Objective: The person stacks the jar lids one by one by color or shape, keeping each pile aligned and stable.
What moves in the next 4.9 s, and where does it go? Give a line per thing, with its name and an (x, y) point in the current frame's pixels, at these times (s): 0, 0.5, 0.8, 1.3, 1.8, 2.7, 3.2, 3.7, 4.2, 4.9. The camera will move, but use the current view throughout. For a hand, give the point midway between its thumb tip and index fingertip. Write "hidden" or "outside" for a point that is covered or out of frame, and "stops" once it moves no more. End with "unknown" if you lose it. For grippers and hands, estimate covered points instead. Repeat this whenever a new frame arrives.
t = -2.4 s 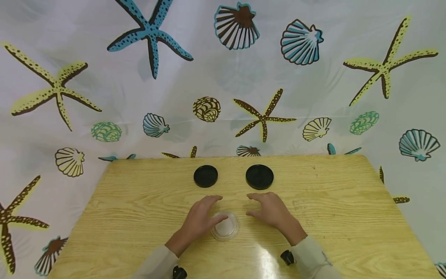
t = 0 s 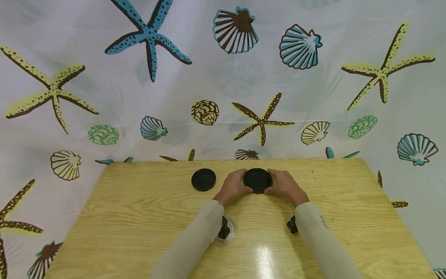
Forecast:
larger black jar lid: (258, 181) (258, 180) (258, 180) (259, 185) (260, 196) (261, 217) (261, 224) (263, 227) stops
left hand: (236, 175) (236, 175) (236, 175) (236, 180) (235, 190) (237, 208) (238, 213) (238, 213) (229, 206) (207, 189)
right hand: (250, 176) (250, 175) (250, 175) (252, 181) (253, 191) (254, 209) (254, 213) (255, 214) (252, 207) (229, 184)

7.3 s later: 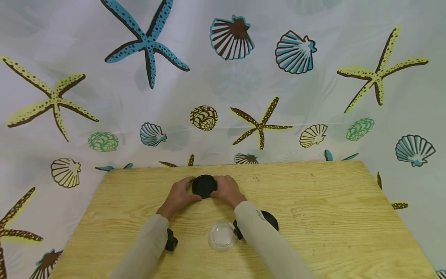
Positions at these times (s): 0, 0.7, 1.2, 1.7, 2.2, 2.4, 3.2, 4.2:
smaller black jar lid: (204, 186) (209, 182) (215, 181) (226, 183) (237, 188) (241, 190) (259, 209) (263, 224)
left hand: (191, 182) (195, 179) (200, 178) (208, 180) (217, 185) unknown
right hand: (201, 182) (207, 177) (213, 176) (222, 177) (233, 182) (236, 184) (251, 202) (255, 216)

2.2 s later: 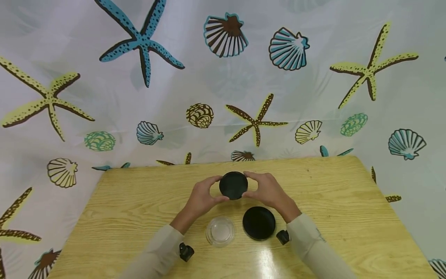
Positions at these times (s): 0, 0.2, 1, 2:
smaller black jar lid: (233, 185) (238, 187) (255, 205) (259, 220)
right hand: (230, 180) (232, 181) (248, 199) (252, 212)

